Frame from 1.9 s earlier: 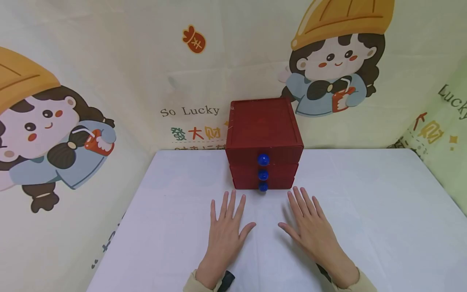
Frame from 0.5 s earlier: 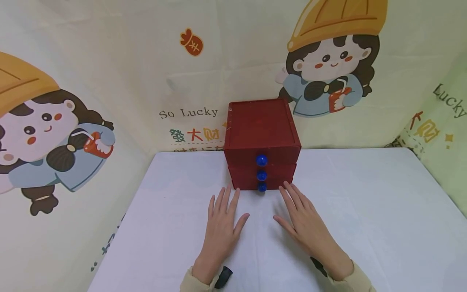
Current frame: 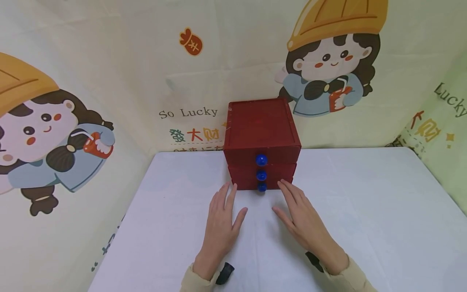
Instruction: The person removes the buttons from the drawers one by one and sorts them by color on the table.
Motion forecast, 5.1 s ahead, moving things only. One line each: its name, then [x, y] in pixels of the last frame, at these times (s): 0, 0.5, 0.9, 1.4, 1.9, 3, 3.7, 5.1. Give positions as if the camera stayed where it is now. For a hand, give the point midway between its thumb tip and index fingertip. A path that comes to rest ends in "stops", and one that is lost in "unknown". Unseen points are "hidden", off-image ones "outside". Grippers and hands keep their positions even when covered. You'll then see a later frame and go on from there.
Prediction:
left hand: [241, 198] [235, 190] [232, 184] [231, 176] [227, 167] [225, 148] [228, 143] [226, 142]
right hand: [277, 197] [273, 191] [269, 188] [266, 184] [264, 179] [259, 171] [259, 166] [257, 162]

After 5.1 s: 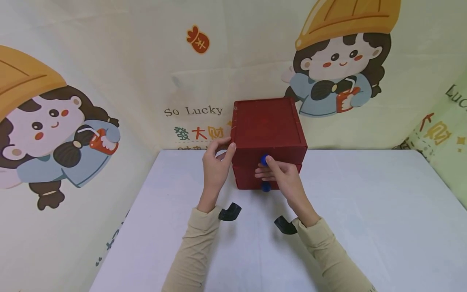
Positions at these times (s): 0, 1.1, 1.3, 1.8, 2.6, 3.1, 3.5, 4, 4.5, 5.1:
red drawer with blue knob: [268, 157] [268, 161] [269, 163] [269, 166] [269, 171] [269, 175] [269, 177] [270, 179] [269, 183] [270, 185]
right hand: [263, 162] [262, 168] [263, 170] [263, 173] [264, 180] [264, 184] [265, 187] [265, 191] [264, 193] [265, 197]

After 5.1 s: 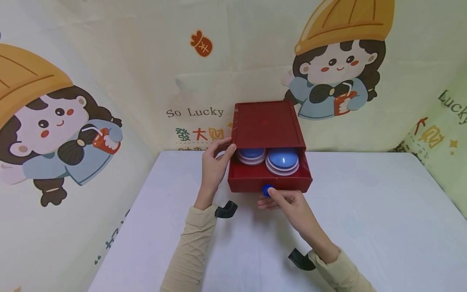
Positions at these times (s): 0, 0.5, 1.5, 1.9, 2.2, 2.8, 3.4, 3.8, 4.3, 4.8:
red drawer with blue knob: [270, 184] [270, 187] [270, 190] [270, 193] [270, 194] [271, 196] [271, 198] [272, 201] [273, 204] [273, 206]
right hand: [265, 196] [264, 198] [265, 204] [265, 207] [265, 209] [266, 211] [266, 213] [267, 216] [268, 220] [267, 223]

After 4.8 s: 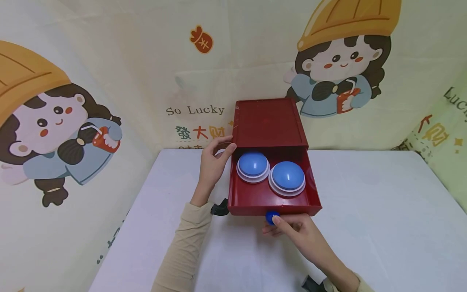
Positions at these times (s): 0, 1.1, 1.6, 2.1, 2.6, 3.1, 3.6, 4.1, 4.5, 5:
right hand: [269, 223] [282, 222] [292, 220] [299, 215] [310, 207] [315, 195] [312, 187] [304, 181] [299, 178] [290, 178]

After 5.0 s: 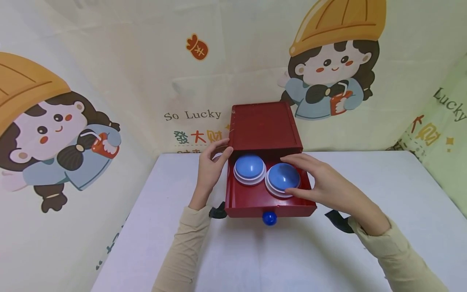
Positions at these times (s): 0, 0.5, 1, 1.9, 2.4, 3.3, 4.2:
blue push button with white base: [283, 179] [283, 179] [283, 179] [283, 179] [284, 178] [282, 172] [291, 165]
right hand: [284, 179] [280, 179] [278, 181] [276, 183] [275, 183] [275, 180] [285, 172]

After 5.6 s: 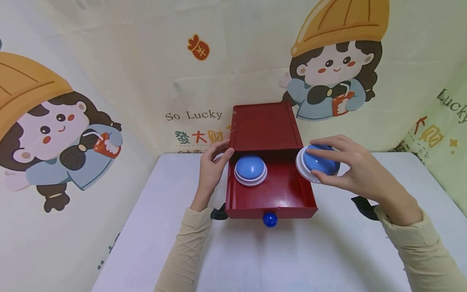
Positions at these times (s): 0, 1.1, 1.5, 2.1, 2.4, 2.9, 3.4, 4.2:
blue push button with white base: [318, 162] [331, 164] [328, 167] [324, 172] [322, 174] [318, 177] [316, 179] [315, 181]
right hand: [314, 168] [328, 167] [326, 169] [320, 172] [317, 174] [313, 178] [310, 181] [309, 183]

